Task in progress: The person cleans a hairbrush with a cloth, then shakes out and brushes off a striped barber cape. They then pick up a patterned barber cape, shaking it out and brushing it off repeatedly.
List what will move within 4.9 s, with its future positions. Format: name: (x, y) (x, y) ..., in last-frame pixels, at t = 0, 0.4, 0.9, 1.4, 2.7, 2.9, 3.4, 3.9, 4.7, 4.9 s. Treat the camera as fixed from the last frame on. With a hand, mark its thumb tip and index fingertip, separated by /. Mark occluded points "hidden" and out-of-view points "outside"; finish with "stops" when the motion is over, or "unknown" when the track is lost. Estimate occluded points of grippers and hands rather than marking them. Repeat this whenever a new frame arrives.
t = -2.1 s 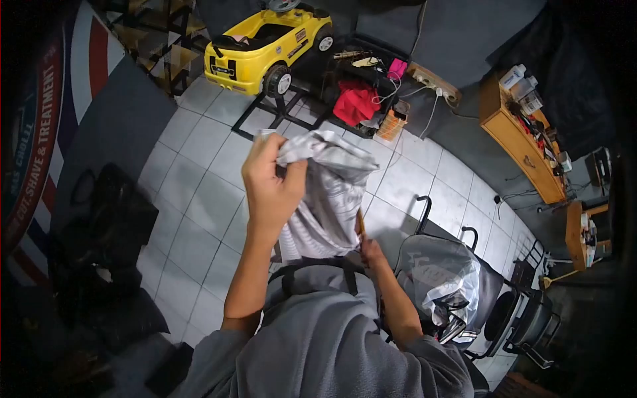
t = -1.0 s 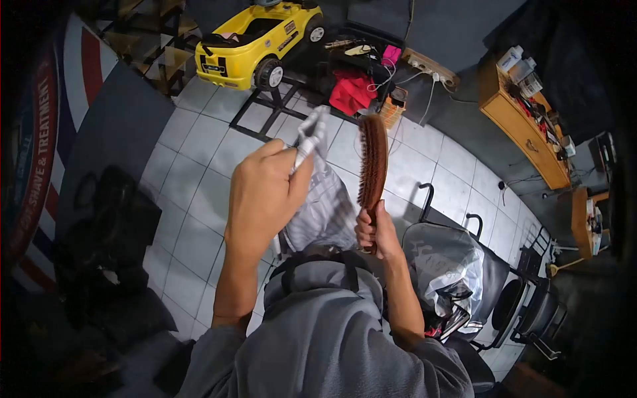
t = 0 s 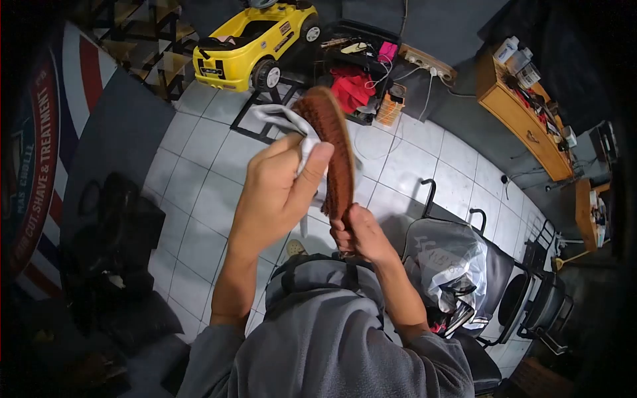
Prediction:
wooden brush with brown bristles: (333, 157) (347, 249) (315, 177) hidden (343, 181) (334, 164) (350, 231) (348, 214) (335, 140) (344, 159)
white striped barber cape: (304, 139) (231, 164) (279, 200) (225, 214) (284, 188) (294, 179) (245, 178) (296, 157) (292, 148) (282, 155)
left hand: (321, 149)/(312, 162) (135, 129)/(191, 111) (290, 203)/(279, 208) (105, 218)/(122, 184) (260, 139)/(262, 147) (270, 132)/(281, 140) (173, 117)/(175, 107) (263, 125)/(276, 98) (257, 123)/(262, 96) (229, 127)/(232, 97)
right hand: (353, 203)/(342, 230) (355, 249)/(364, 252) (338, 222)/(331, 244) (362, 250)/(366, 252) (353, 206)/(351, 218) (340, 218)/(327, 216) (355, 244)/(363, 243) (320, 204)/(314, 220) (346, 190)/(333, 206) (324, 223)/(327, 223)

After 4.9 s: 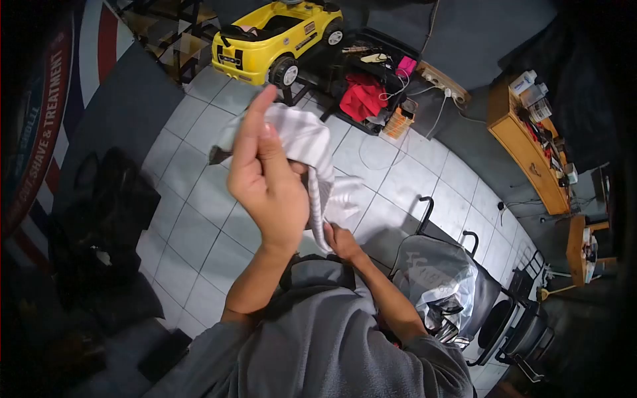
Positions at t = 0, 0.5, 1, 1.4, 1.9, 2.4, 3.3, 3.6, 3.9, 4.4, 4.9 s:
wooden brush with brown bristles: (358, 171) (360, 196) (345, 141) (412, 156) (427, 114) (358, 252) (372, 231) (483, 181) (365, 224) (406, 195) (420, 169)
white striped barber cape: (315, 164) (295, 191) (295, 202) (314, 207) (313, 180) (304, 199) (318, 216) (306, 195) (323, 200) (307, 231) (330, 223)
left hand: (264, 126)/(270, 95) (269, 141)/(275, 127) (279, 163)/(281, 159) (248, 187)/(246, 164) (216, 135)/(217, 113) (242, 262)/(246, 262) (248, 244)/(251, 241) (213, 163)/(210, 130) (260, 244)/(262, 242) (245, 193)/(241, 188) (313, 215)/(324, 221)
right hand: (326, 229)/(327, 230) (352, 225)/(364, 233) (337, 193)/(340, 195) (393, 197)/(402, 202) (440, 171)/(444, 147) (378, 275)/(377, 275) (383, 261)/(386, 254) (438, 199)/(446, 181) (382, 259)/(384, 255) (393, 233)/(395, 243) (377, 220)/(377, 228)

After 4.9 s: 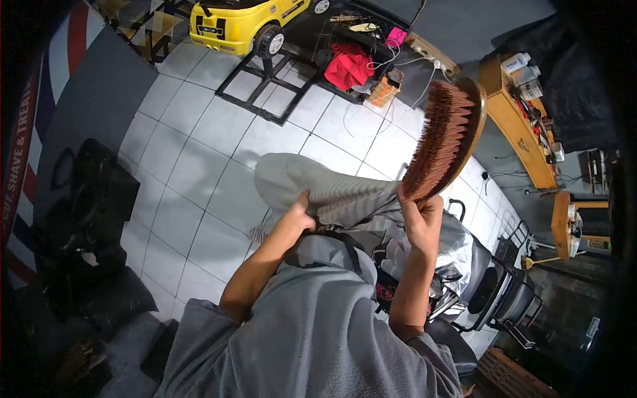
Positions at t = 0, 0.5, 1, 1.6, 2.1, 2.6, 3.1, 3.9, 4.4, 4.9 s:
wooden brush with brown bristles: (444, 142) (412, 164) (463, 170) (401, 181) (342, 175) (428, 144) (430, 137) (428, 166) (410, 146) (385, 202)
white striped barber cape: (338, 196) (354, 176) (351, 208) (350, 199) (319, 198) (343, 197) (348, 188) (361, 193) (339, 176) (329, 173)
left hand: (313, 188)/(324, 194) (340, 178)/(345, 173) (343, 215)/(339, 194) (352, 178)/(363, 175) (300, 174)/(303, 166) (277, 186)/(280, 170) (284, 147)/(291, 142) (298, 155)/(298, 139) (256, 117)/(271, 106) (254, 209)/(263, 193)
right hand: (401, 194)/(400, 201) (398, 206)/(400, 194) (398, 202)/(396, 206) (374, 214)/(369, 210) (355, 199)/(353, 193) (405, 206)/(408, 195) (421, 188)/(426, 183) (434, 208)/(433, 198) (435, 189)/(435, 182) (404, 223)/(403, 221)

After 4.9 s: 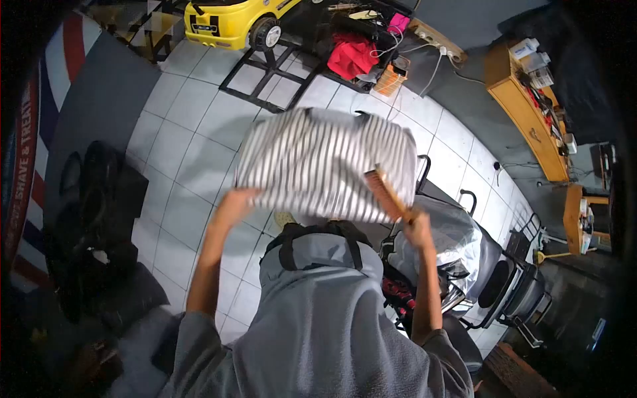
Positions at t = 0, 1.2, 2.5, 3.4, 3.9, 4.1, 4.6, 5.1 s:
wooden brush with brown bristles: (387, 196) (150, 227) (78, 304) hidden hidden hidden hidden hidden
white striped barber cape: (326, 167) (105, 374) (51, 339) (59, 353) (64, 369) (61, 367) (64, 365) (64, 360)
left hand: (252, 206)/(260, 190) (197, 329)/(192, 324) (90, 336)/(84, 332) unknown
right hand: (407, 219)/(406, 217) (170, 237)/(172, 235) (74, 294)/(78, 295) unknown

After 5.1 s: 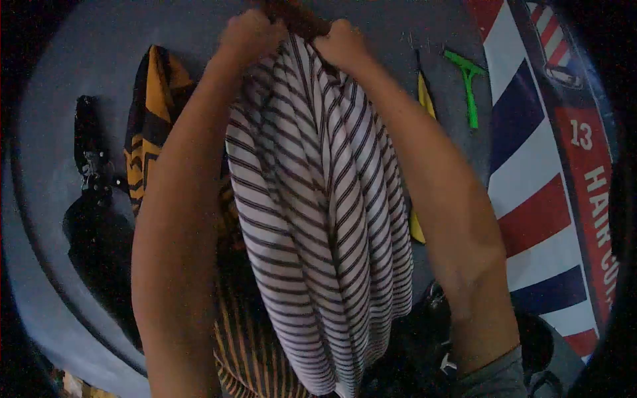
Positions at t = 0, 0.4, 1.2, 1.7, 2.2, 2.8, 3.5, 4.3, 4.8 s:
wooden brush with brown bristles: (297, 17) (313, 38) (343, 238) (339, 347) (356, 391) outside hidden hidden hidden
white striped barber cape: (323, 209) (328, 225) (354, 321) (339, 303) (336, 290) (336, 290) hidden hidden hidden
left hand: (276, 26)/(265, 24) (301, 44)/(271, 23) (334, 272)/(323, 244) (340, 361)/(338, 356) outside outside unknown
right hand: (317, 38)/(330, 36) (320, 53)/(331, 46) (357, 250)/(358, 231) (352, 363)/(356, 361) outside outside unknown

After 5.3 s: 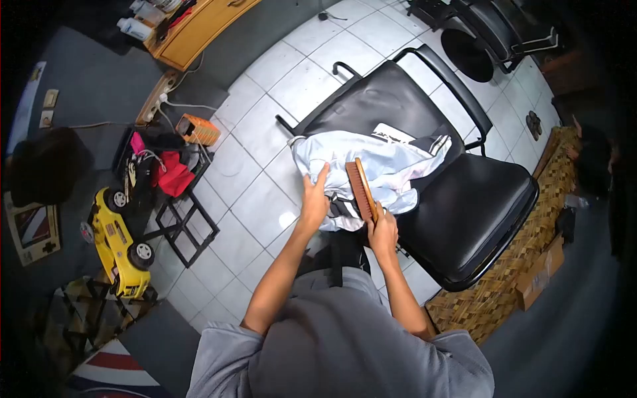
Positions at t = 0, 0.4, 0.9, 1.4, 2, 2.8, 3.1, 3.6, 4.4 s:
wooden brush with brown bristles: (362, 192) (354, 204) (240, 294) (217, 297) (209, 308) (211, 287) (219, 290) (223, 280) (266, 284)
red and black patterned cape with silver lining: (363, 177) (354, 192) (274, 244) (263, 276) (266, 288) (248, 274) (239, 273) (249, 270) (270, 264)
left hand: (322, 196)/(324, 165) (310, 246)/(315, 229) (217, 310)/(203, 306) (226, 341)/(222, 334) (207, 340)/(205, 336) (188, 337)/(177, 331) (189, 332)/(180, 326) (194, 340)/(183, 336) (243, 331)/(237, 329)
right hand: (369, 221)/(379, 202) (365, 233)/(369, 225) (243, 317)/(247, 316) (223, 312)/(227, 310) (231, 330)/(224, 319) (238, 299)/(234, 289) (244, 302)/(239, 291) (243, 303)/(233, 294) (290, 288)/(280, 283)

